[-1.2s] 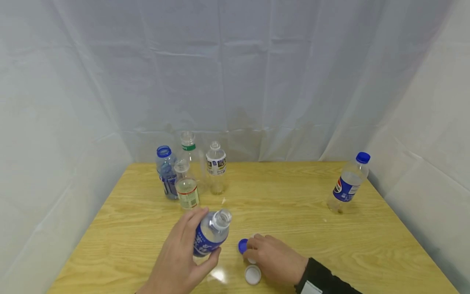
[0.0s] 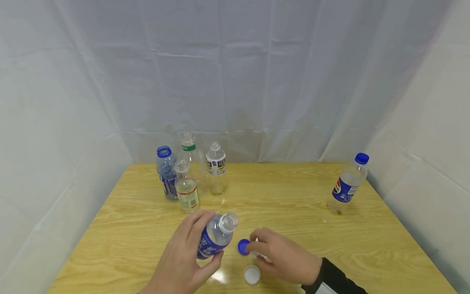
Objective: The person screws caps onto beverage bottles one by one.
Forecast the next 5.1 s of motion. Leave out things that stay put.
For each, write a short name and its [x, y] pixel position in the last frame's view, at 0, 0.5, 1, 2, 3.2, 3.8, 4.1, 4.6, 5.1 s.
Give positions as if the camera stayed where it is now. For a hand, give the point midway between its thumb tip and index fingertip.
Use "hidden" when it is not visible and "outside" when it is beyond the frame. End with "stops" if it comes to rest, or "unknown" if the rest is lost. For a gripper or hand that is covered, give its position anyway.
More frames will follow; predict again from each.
clear water bottle with blue label: [209, 243] [211, 245] [212, 246] [216, 247] [218, 251] stops
white cap with blue printed top: [256, 254] hidden hidden [260, 236] [255, 242] stops
left hand: [213, 229] [216, 231] [217, 233] [221, 236] [227, 243] stops
right hand: [244, 252] [243, 251] [243, 249] [255, 242] [244, 240] [243, 241] [243, 244] [245, 238] [245, 236]

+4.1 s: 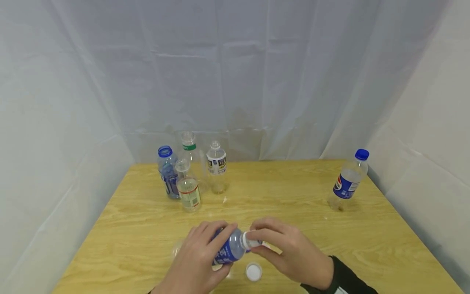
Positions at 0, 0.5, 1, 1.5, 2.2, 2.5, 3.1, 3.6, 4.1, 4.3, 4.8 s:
white cap with blue printed top: [254, 239] [256, 237] [254, 236] [257, 239] [260, 244] [259, 244] [262, 246] [262, 244] stops
left hand: [230, 242] [230, 242] [230, 241] [232, 244] [235, 248] [234, 247] [239, 249] [238, 246] stops
right hand: [243, 241] [245, 235] [246, 234] [246, 239] [252, 238] [249, 241] [254, 244] [251, 243] [252, 243] [252, 242] [249, 239]

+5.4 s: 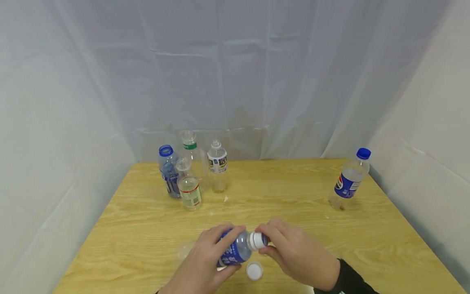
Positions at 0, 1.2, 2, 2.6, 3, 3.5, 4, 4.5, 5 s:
clear water bottle with blue label: [225, 248] [231, 245] [256, 225] [307, 205] [327, 198] [343, 195] [347, 198] stops
white cap with blue printed top: [260, 240] [266, 239] [295, 211] [329, 183] [346, 173] [358, 168] [357, 172] [360, 173] [362, 176]
left hand: [237, 244] [242, 240] [237, 232] [228, 234] [222, 235] [217, 236] stops
right hand: [251, 237] [250, 232] [276, 209] [311, 182] [331, 171] [345, 167] [348, 167] [347, 172] [347, 173]

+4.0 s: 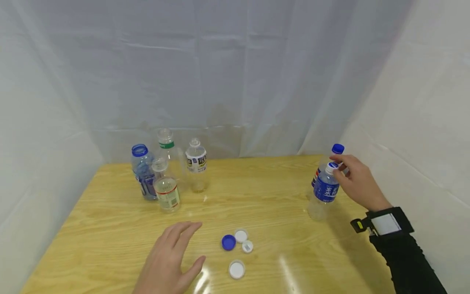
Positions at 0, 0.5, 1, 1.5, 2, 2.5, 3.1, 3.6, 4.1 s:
right hand: [323, 163] [322, 168] [322, 168] [322, 170] [313, 172] [289, 184] [265, 199] [248, 213] [237, 226]

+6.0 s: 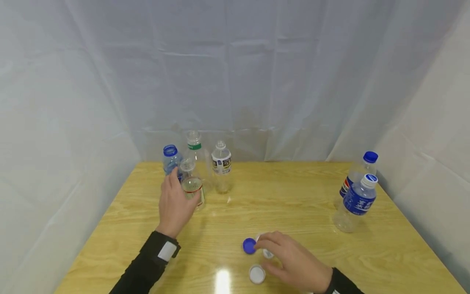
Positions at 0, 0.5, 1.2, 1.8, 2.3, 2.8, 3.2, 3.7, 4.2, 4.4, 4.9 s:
clear bottle with pale green, red-striped label: [192, 187] [193, 186] [192, 187] [193, 188] [195, 195] [200, 207] [205, 214] [211, 223] [216, 229] [216, 230] [218, 236]
wide white bottle cap: [257, 274] [257, 274] [257, 274] [257, 274] [257, 274] [257, 274] [256, 274] [256, 274] [256, 274] [256, 274] [259, 259]
left hand: [184, 178] [186, 177] [187, 181] [190, 182] [194, 189] [202, 201] [207, 208] [214, 219] [219, 224] [219, 225] [223, 231]
right hand: [251, 253] [252, 255] [251, 257] [249, 258] [248, 260] [246, 269] [244, 273] [243, 273] [242, 274] [242, 274] [244, 259]

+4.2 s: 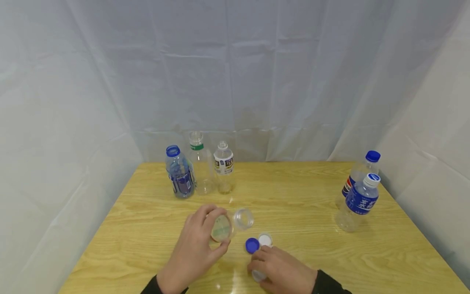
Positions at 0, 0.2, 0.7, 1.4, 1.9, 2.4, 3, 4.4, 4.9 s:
clear bottle with pale green, red-striped label: [220, 229] [219, 229] [222, 236] [224, 238] [227, 241] [230, 245] [233, 248] stops
wide white bottle cap: [259, 274] [259, 273] [262, 259] [273, 231] [268, 234] [265, 239] [270, 243] stops
left hand: [222, 224] [222, 225] [226, 231] [229, 234] [233, 237] [236, 240] [240, 244] [242, 246] [243, 247]
right hand: [245, 273] [245, 273] [247, 258] [265, 232] [259, 237] [253, 237] [253, 240] [256, 241] [258, 244]

